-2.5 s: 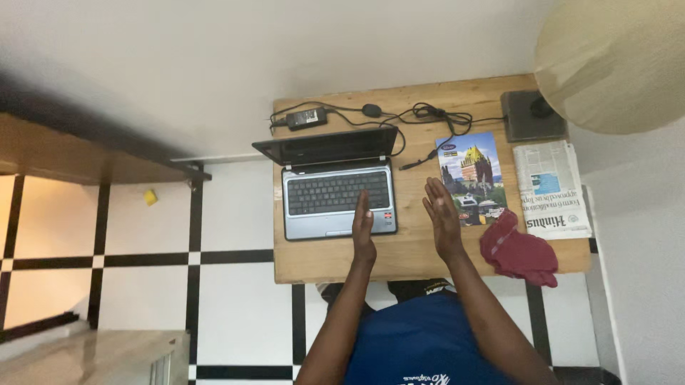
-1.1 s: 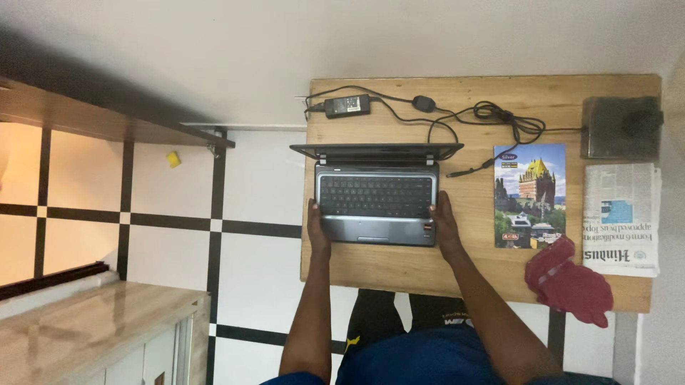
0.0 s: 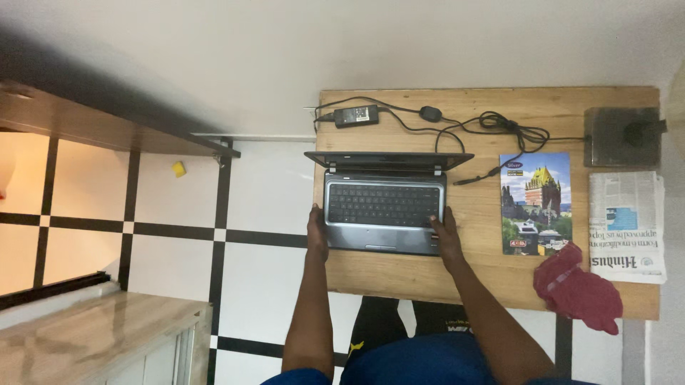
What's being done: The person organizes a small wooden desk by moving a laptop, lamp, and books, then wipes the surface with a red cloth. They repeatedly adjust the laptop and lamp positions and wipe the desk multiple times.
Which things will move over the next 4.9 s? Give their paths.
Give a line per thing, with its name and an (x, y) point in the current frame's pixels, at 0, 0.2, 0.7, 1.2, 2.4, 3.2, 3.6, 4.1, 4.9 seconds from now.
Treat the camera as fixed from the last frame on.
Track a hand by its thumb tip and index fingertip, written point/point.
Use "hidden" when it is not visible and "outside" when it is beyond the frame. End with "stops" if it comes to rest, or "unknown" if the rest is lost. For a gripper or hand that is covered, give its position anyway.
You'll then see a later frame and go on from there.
book with castle cover: (536, 203) (536, 203) (536, 203) (536, 203) (536, 203) (546, 203) (553, 211) (552, 199) (552, 199)
left hand: (314, 206)/(331, 206) (317, 207)/(328, 205) (329, 208)/(324, 209) (410, 213)/(406, 196) (544, 215)/(528, 191) (539, 223)/(511, 208) (539, 226)/(513, 212) (524, 221)/(502, 196) (384, 240)/(366, 224)
right hand: (431, 216)/(447, 208) (433, 217)/(446, 208) (438, 220)/(449, 210) (477, 218)/(485, 203) (627, 220)/(627, 194) (584, 231)/(584, 217) (597, 241)/(583, 227) (628, 219)/(617, 187) (515, 207)/(513, 176)

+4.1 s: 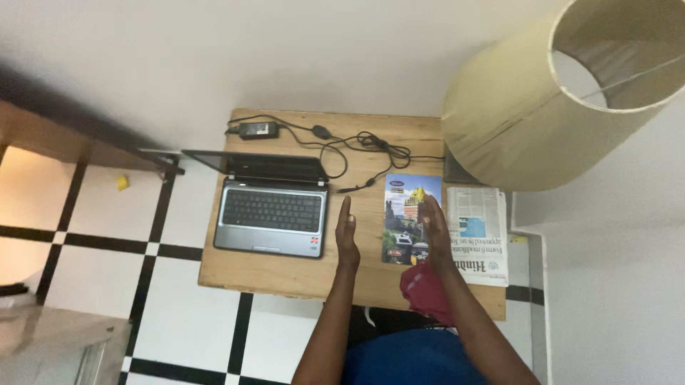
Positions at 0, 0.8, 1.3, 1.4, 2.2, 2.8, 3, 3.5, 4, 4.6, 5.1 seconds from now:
left hand: (352, 217)/(347, 199) (251, 232)/(245, 222) (220, 238)/(219, 232) (220, 236)/(220, 229) (301, 203)/(313, 178) (379, 236)/(379, 202) (391, 249)/(386, 212) (426, 301)/(412, 254) (495, 295)/(475, 252) (499, 217)/(476, 193) (461, 195)/(455, 183)
right hand: (426, 218)/(431, 197) (350, 207)/(359, 185) (329, 228)/(342, 218) (327, 227)/(340, 218) (384, 233)/(410, 202) (502, 265)/(510, 233) (518, 265)/(524, 233) (552, 302)/(566, 255) (579, 316)/(602, 269) (532, 239)/(552, 199) (491, 215)/(506, 190)

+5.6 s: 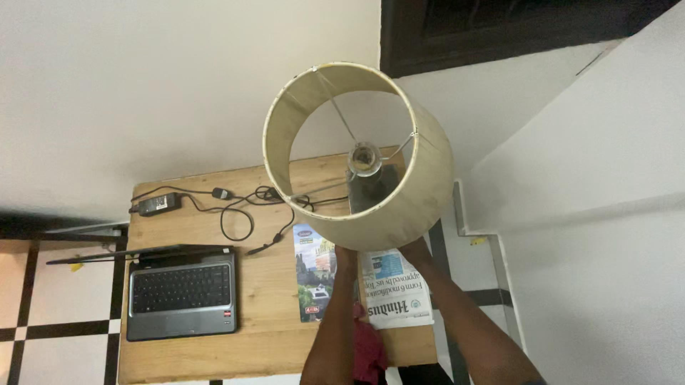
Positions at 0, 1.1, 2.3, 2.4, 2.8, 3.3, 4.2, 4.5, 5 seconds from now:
red cloth: (366, 345) (366, 345) (366, 345) (366, 345) (366, 345) (338, 344) (332, 353) (300, 311) (264, 223)
left hand: (350, 233)/(353, 226) (348, 226)/(347, 218) (306, 327)/(306, 295) (304, 337)/(306, 303) (308, 368)/(315, 336) outside/(294, 362) outside/(310, 358) (277, 382)/(290, 348) (232, 348)/(243, 320)
right hand: (385, 235)/(390, 216) (393, 228)/(401, 211) (383, 325)/(392, 283) (381, 340)/(392, 296) (376, 372)/(392, 334) (342, 370)/(350, 336) (354, 353)/(354, 333) (328, 311)/(330, 288) (298, 225)/(294, 205)

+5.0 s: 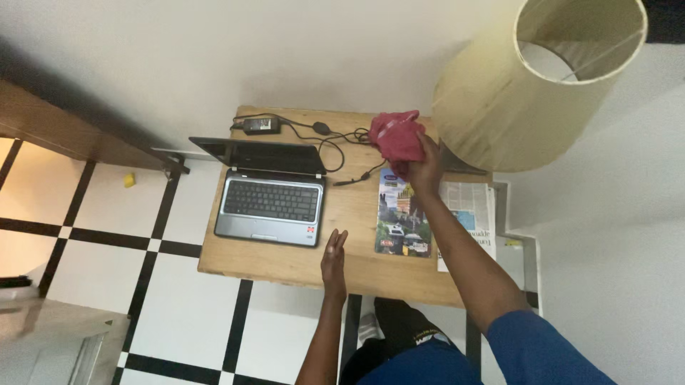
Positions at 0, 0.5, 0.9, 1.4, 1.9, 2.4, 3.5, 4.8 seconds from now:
red cloth: (397, 137) (402, 117) (406, 128) stops
left hand: (331, 247)/(335, 231) (356, 164)/(355, 152) (357, 155)/(355, 145) (358, 161)/(358, 151) (364, 191)/(369, 178) (408, 235)/(416, 222) (419, 251)/(408, 243) (473, 258)/(456, 237)
right hand: (412, 153)/(418, 131) (411, 131)/(419, 124) (415, 136)/(430, 129) (414, 152)/(432, 142) (431, 208)/(446, 190) (465, 266)/(482, 249) (484, 265)/(489, 250) (484, 266)/(486, 260)

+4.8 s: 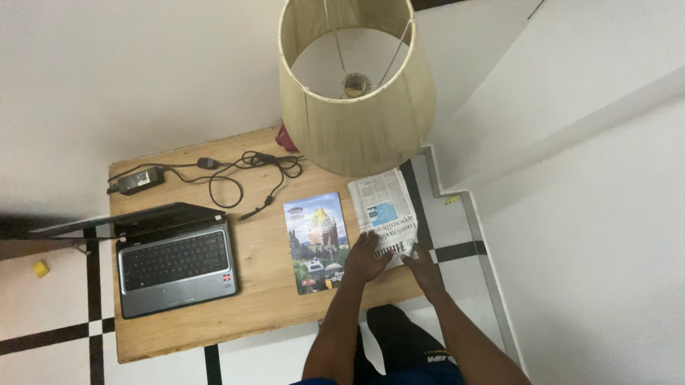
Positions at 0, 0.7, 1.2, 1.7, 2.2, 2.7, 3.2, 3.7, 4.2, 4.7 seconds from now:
folded newspaper: (384, 215) (379, 212) (370, 209) stops
left hand: (392, 253)/(374, 234) (377, 241)/(360, 224) (317, 272)/(302, 248) (276, 310)/(268, 282) (218, 358)/(220, 320) outside/(109, 384) outside outside outside outside
right hand: (403, 257)/(408, 247) (405, 250)/(413, 232) (391, 245)/(394, 219) (356, 253)/(353, 229) (306, 298)/(305, 270) (242, 343)/(250, 307) (134, 348)/(154, 308) (85, 327)/(100, 294) (49, 324)/(75, 290) outside/(4, 306)

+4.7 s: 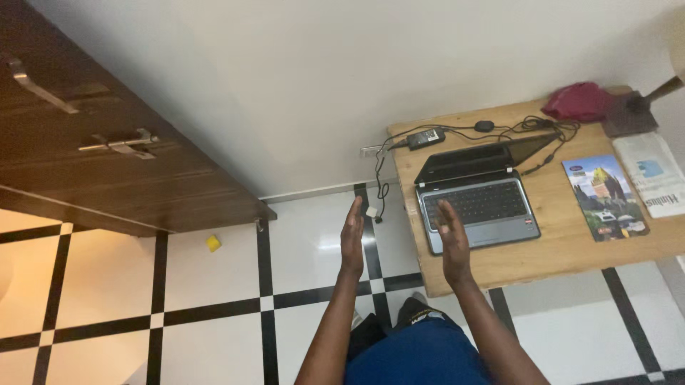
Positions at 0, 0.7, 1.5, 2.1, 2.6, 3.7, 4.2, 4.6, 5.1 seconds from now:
left hand: (351, 220)/(355, 199) (380, 207)/(388, 184) (430, 136)/(423, 119) (460, 104)/(442, 97) (456, 91)/(439, 87) (409, 134)/(402, 142) (411, 132)/(404, 139) (413, 124)/(404, 130) (411, 123)/(403, 128)
right hand: (442, 226)/(444, 202) (450, 211)/(459, 182) (583, 114)/(564, 95) (549, 87)/(531, 74) (476, 95)/(475, 82) (437, 160)/(430, 134) (434, 145)/(434, 128) (436, 139)/(437, 120) (437, 134)/(436, 117)

